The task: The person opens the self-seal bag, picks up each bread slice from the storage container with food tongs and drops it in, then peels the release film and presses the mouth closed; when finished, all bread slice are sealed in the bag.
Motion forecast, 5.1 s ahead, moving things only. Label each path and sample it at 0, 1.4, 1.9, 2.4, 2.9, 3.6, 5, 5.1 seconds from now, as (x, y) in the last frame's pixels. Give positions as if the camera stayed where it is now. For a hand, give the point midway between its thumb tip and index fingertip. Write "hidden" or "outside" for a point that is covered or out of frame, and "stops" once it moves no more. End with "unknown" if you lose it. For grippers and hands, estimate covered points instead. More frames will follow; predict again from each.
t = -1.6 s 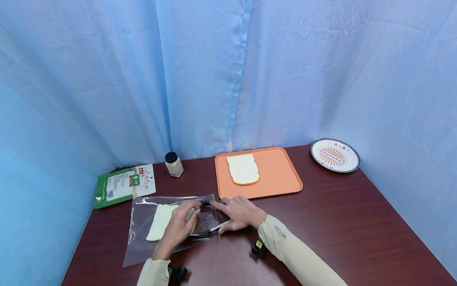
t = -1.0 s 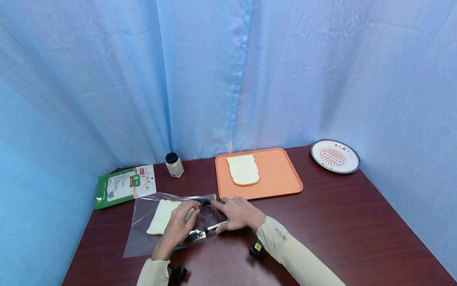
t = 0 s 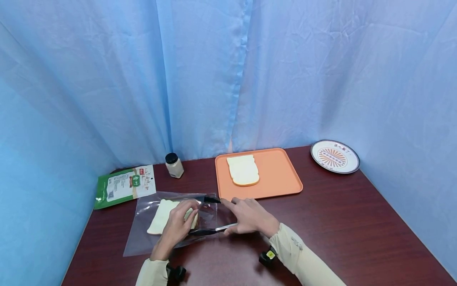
metal food tongs with black tips: (230, 218) (271, 203) (270, 199) (263, 197) (258, 198) (258, 196) (273, 202) (274, 203)
right hand: (226, 216) (269, 198) (269, 194) (263, 195) (259, 195) (260, 194) (273, 199) (274, 200)

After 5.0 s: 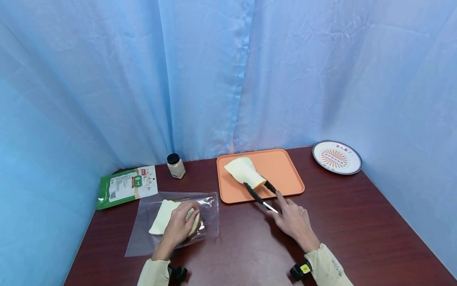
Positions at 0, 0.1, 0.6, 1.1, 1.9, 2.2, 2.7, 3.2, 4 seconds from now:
metal food tongs with black tips: (274, 203) (276, 203) (283, 209) (284, 220) (278, 230) (274, 231) (268, 229) (264, 226) (255, 220)
white bread slice: (245, 172) (245, 173) (246, 181) (244, 194) (232, 211) (228, 213) (223, 216) (218, 217) (210, 215)
right hand: (275, 200) (276, 201) (283, 208) (285, 219) (278, 230) (274, 230) (268, 229) (265, 226) (256, 219)

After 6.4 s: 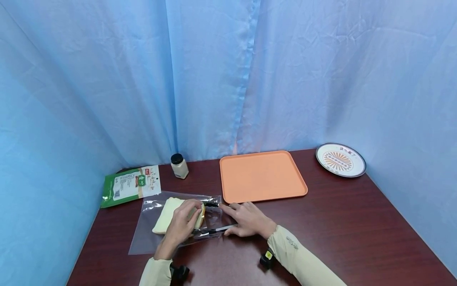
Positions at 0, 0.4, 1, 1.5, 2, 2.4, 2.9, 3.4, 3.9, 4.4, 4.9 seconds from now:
metal food tongs with black tips: (226, 218) (223, 219) (221, 219) (220, 220) (218, 220) (219, 221) (224, 221) (234, 221) (250, 222) (266, 222) (287, 223)
right hand: (225, 218) (222, 219) (221, 219) (219, 219) (218, 219) (219, 220) (225, 221) (234, 221) (248, 221) (264, 221) (285, 221)

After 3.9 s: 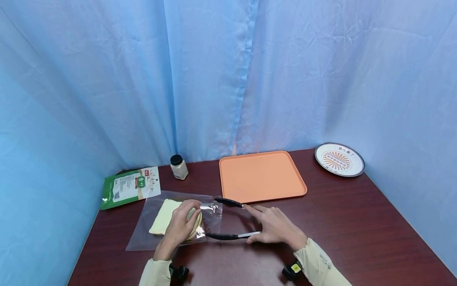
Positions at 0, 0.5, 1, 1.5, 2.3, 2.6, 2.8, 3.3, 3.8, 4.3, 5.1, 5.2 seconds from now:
metal food tongs with black tips: (250, 222) (266, 222) (287, 223) (310, 224) (341, 220) (346, 218) stops
right hand: (248, 222) (264, 221) (284, 221) (309, 221) (341, 215) (347, 213) (350, 214) (352, 213) (349, 211) (348, 211) (339, 202) (333, 201)

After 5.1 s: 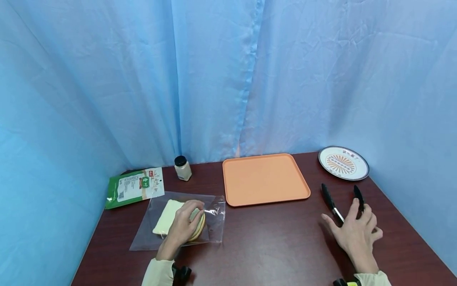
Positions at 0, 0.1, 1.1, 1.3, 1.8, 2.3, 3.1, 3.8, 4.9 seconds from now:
left hand: (209, 208) (209, 208) (203, 205) (200, 202) (204, 191) (216, 190) (224, 196) (221, 194) (220, 192)
right hand: (343, 205) (337, 205) (266, 219) (256, 223) (244, 214) (235, 195) (227, 191) (223, 191) (230, 193)

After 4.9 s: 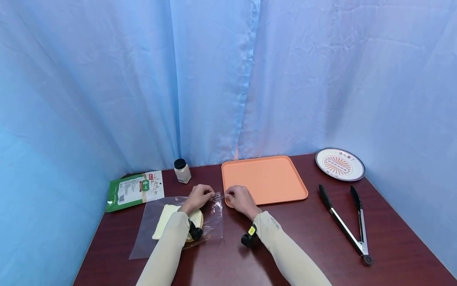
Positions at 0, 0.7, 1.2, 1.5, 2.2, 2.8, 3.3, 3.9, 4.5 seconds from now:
thin release film strip: (222, 214) (221, 212) (223, 211) (225, 211) (229, 213) (235, 218) (237, 220) (241, 224) (243, 225)
right hand: (229, 194) (236, 197) (241, 199) (244, 198) (249, 202) (256, 207) (259, 210) (265, 213) (273, 214)

